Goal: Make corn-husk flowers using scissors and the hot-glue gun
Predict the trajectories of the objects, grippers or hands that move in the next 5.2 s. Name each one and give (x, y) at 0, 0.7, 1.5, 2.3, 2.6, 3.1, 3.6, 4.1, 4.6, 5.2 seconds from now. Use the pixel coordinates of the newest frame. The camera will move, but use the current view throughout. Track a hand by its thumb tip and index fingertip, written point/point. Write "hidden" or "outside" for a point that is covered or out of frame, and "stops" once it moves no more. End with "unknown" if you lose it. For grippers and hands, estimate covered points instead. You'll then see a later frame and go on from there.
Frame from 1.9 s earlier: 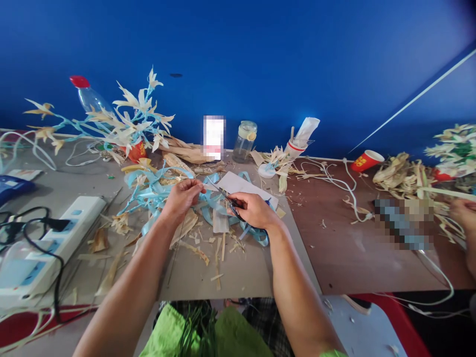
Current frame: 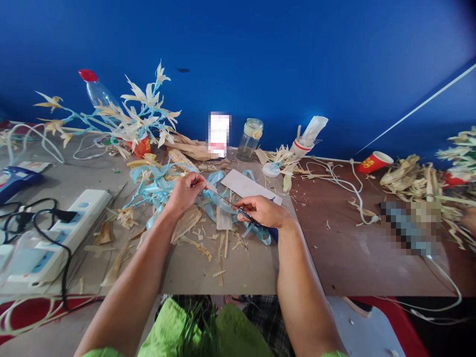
black-handled scissors: (235, 207) (235, 209) (244, 183) (240, 183) (241, 182) (240, 182) (235, 186) (230, 189) (223, 204) (223, 204)
small corn-husk petal piece: (208, 185) (203, 181) (216, 186) (223, 186) (224, 187) (224, 187) (219, 182) stops
left hand: (207, 184)/(207, 186) (202, 179)/(201, 182) (211, 183)/(209, 185) (221, 184)/(215, 188) (221, 184)/(216, 188) (221, 185)/(216, 187) (215, 182)/(212, 185) stops
right hand: (236, 218)/(231, 209) (238, 219)/(232, 210) (234, 191)/(238, 179) (228, 192)/(237, 179) (229, 191)/(239, 178) (229, 191)/(237, 180) (226, 194)/(232, 183) (226, 199)/(229, 191) (222, 209)/(227, 192) (215, 213)/(218, 204)

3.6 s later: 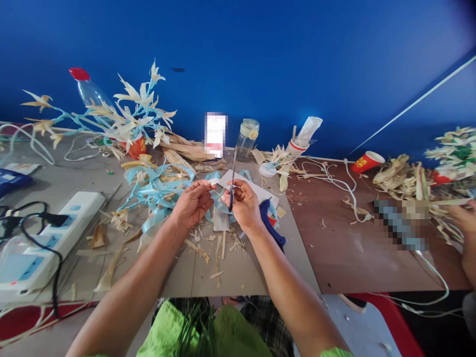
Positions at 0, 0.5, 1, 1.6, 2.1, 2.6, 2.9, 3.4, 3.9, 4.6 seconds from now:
black-handled scissors: (232, 186) (227, 190) (220, 205) (220, 205) (222, 213) stops
small corn-husk petal piece: (216, 182) (214, 181) (213, 182) (213, 183) (220, 188) (229, 190) (233, 189) (229, 198) (217, 177) (218, 182)
left hand: (212, 183)/(208, 186) (210, 182)/(206, 184) (212, 183)/(207, 185) (211, 184)/(207, 187) (218, 188)/(214, 191) (221, 188)/(228, 188) (223, 195)/(231, 191) (229, 202)/(230, 203) (218, 186)/(217, 186) (219, 190)/(218, 189)
right hand: (222, 195)/(229, 184) (223, 200)/(226, 192) (219, 210)/(224, 192) (212, 214)/(214, 205) (221, 195)/(222, 189) (237, 186)/(237, 191) (236, 190)/(238, 195) (232, 195)/(232, 200) (250, 179)/(247, 182) (247, 186)/(241, 182)

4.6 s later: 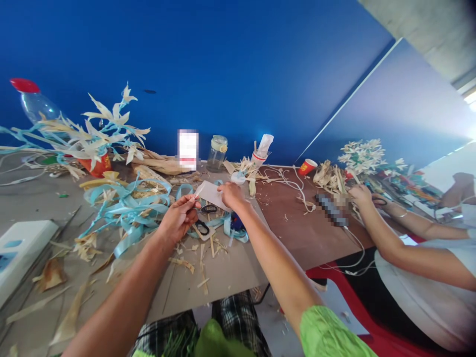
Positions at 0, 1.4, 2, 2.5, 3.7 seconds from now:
small corn-husk petal piece: (198, 192) (204, 200) stops
left hand: (199, 199)/(198, 199) (202, 199)/(200, 200) (207, 202)/(205, 202) (209, 203)/(207, 202) (208, 201)/(204, 204)
right hand: (223, 194)/(218, 192) (210, 195)/(208, 192) (213, 198)/(208, 198) (215, 198)/(209, 199) (210, 194)/(209, 199)

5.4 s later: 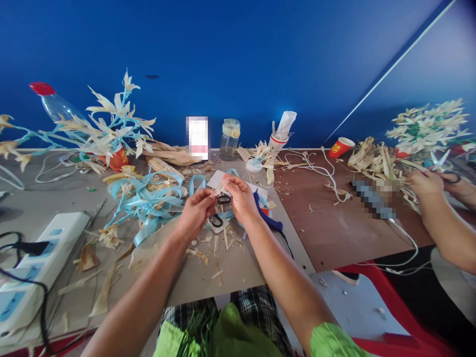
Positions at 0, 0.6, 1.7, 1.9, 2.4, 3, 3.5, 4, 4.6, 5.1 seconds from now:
small corn-husk petal piece: (219, 189) (218, 192) (219, 193) (218, 193) (217, 192) (215, 187) (201, 180) (200, 181) (202, 182) (206, 182)
left hand: (218, 195)/(216, 197) (219, 194)/(218, 197) (220, 196)/(218, 196) (216, 193)/(216, 197) (216, 193)/(214, 198) (214, 192)/(211, 197) (201, 188)/(198, 192) (200, 186)/(198, 193) (202, 188)/(199, 193) (205, 191)/(202, 194)
right hand: (224, 181)/(224, 183) (220, 184)/(221, 184) (219, 185)/(219, 185) (220, 184)/(219, 184) (218, 186)/(218, 186) (227, 181)/(227, 179) (219, 158)/(214, 156) (205, 157)/(201, 156) (258, 204)/(257, 195) (261, 220)/(259, 211)

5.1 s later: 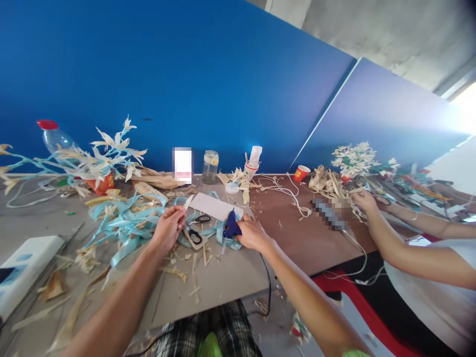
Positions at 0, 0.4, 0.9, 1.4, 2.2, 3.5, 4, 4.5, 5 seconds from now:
blue hot-glue gun: (233, 227) (250, 212) (238, 206) (204, 212) stops
right hand: (237, 236)/(236, 228) (248, 219)/(245, 212) (233, 210)/(227, 209) (200, 223)/(200, 223) (201, 223)/(200, 226) (202, 223)/(202, 228) stops

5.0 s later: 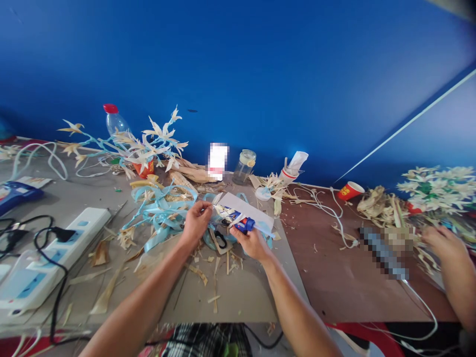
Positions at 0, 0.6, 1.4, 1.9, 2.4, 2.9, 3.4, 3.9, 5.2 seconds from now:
small corn-husk petal piece: (216, 199) (215, 200) (217, 198) (223, 199) (223, 201) (224, 205) (223, 207) (226, 206) (228, 213)
blue hot-glue gun: (241, 221) (256, 217) (249, 220) (260, 225) stops
left hand: (214, 208)/(213, 209) (213, 206)/(212, 208) (215, 209)/(214, 207) (220, 211)/(219, 209) (222, 212)/(221, 211) (223, 211)/(221, 214) (223, 210)/(220, 214) (223, 212)/(221, 215) (224, 217)/(224, 221)
right hand: (232, 228)/(231, 234) (245, 219)/(245, 221) (257, 225)/(255, 214) (225, 206)/(222, 204) (223, 207)/(222, 207) (224, 209)/(225, 210) (225, 212)/(226, 209) (231, 209)/(226, 206) (231, 208)/(232, 214)

